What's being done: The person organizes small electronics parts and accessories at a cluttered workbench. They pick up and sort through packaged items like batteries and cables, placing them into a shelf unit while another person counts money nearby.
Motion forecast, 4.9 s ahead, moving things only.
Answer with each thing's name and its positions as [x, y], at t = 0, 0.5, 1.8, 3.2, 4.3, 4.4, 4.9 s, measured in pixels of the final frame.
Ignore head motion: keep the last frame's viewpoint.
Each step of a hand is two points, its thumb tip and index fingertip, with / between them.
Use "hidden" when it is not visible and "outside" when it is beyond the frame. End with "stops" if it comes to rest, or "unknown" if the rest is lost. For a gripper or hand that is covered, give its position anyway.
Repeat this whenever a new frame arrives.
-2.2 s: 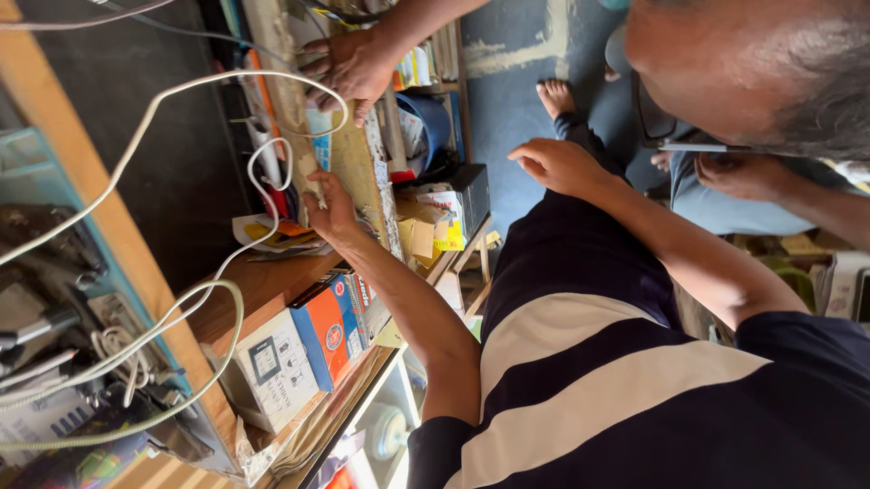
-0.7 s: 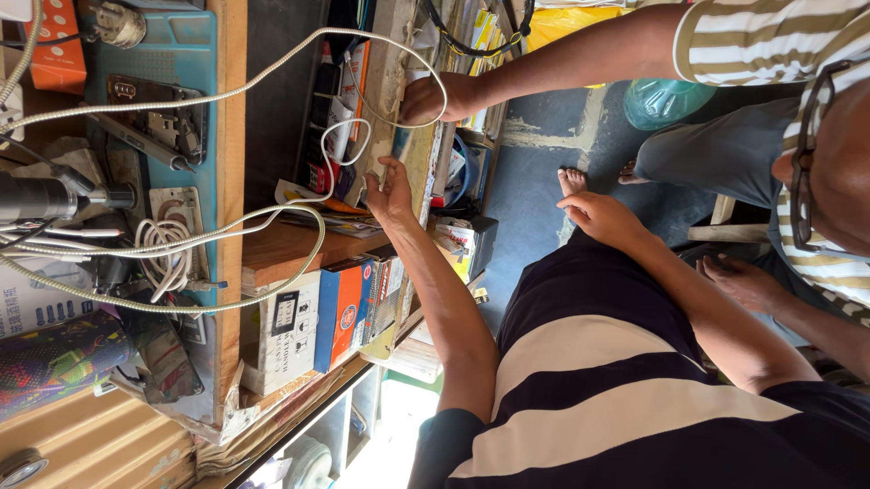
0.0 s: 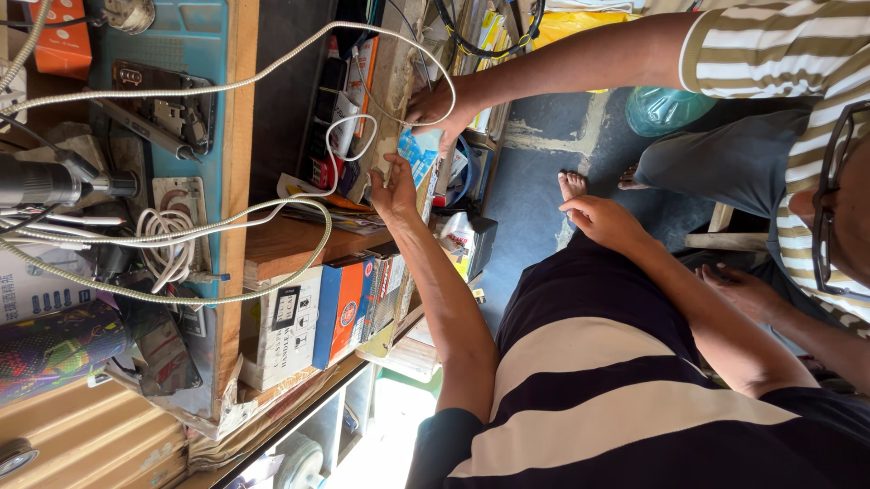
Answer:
left hand: [369, 169]/[382, 157] [370, 171]/[385, 157] [375, 171]/[389, 156] [467, 248]/[475, 245] [520, 279]/[522, 281] [523, 276]/[524, 279] [495, 232]/[496, 234]
right hand: [571, 216]/[564, 209] [570, 215]/[563, 208] [634, 218]/[626, 215] [581, 200]/[576, 193] [560, 228]/[554, 234] [551, 235]/[545, 240] [499, 274]/[501, 272]

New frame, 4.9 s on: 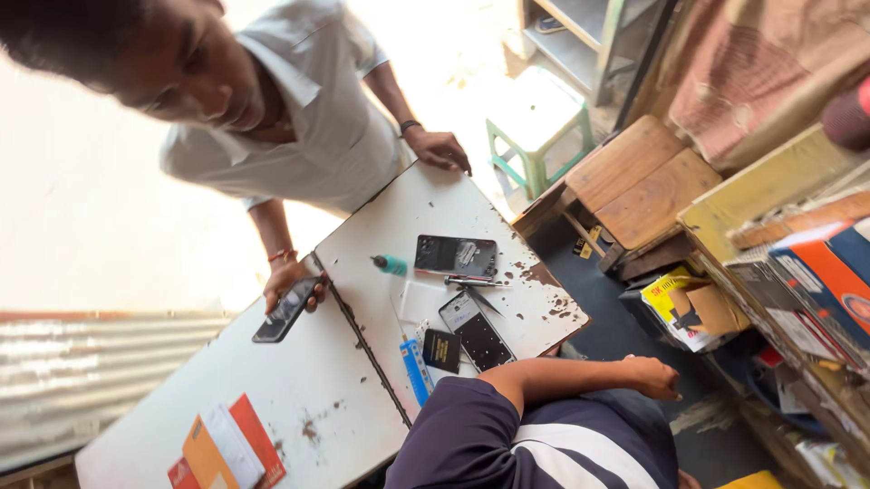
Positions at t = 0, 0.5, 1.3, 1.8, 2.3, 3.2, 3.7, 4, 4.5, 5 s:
left hand: [684, 403]/[672, 390] [632, 337]/[619, 333] [529, 427]/[534, 439] [506, 357]/[502, 362] [569, 321]/[580, 327] [708, 335]/[766, 358] [704, 327]/[766, 345] [704, 325]/[758, 339] [721, 335]/[754, 345] [723, 335]/[746, 342]
right hand: [664, 411]/[656, 403] [694, 348]/[682, 342] [624, 319]/[618, 321] [599, 308]/[594, 308] [672, 346]/[664, 342] [804, 409]/[800, 398] [778, 384]/[784, 377] [768, 387]/[774, 378] [753, 391]/[759, 381] [782, 382]/[786, 374]

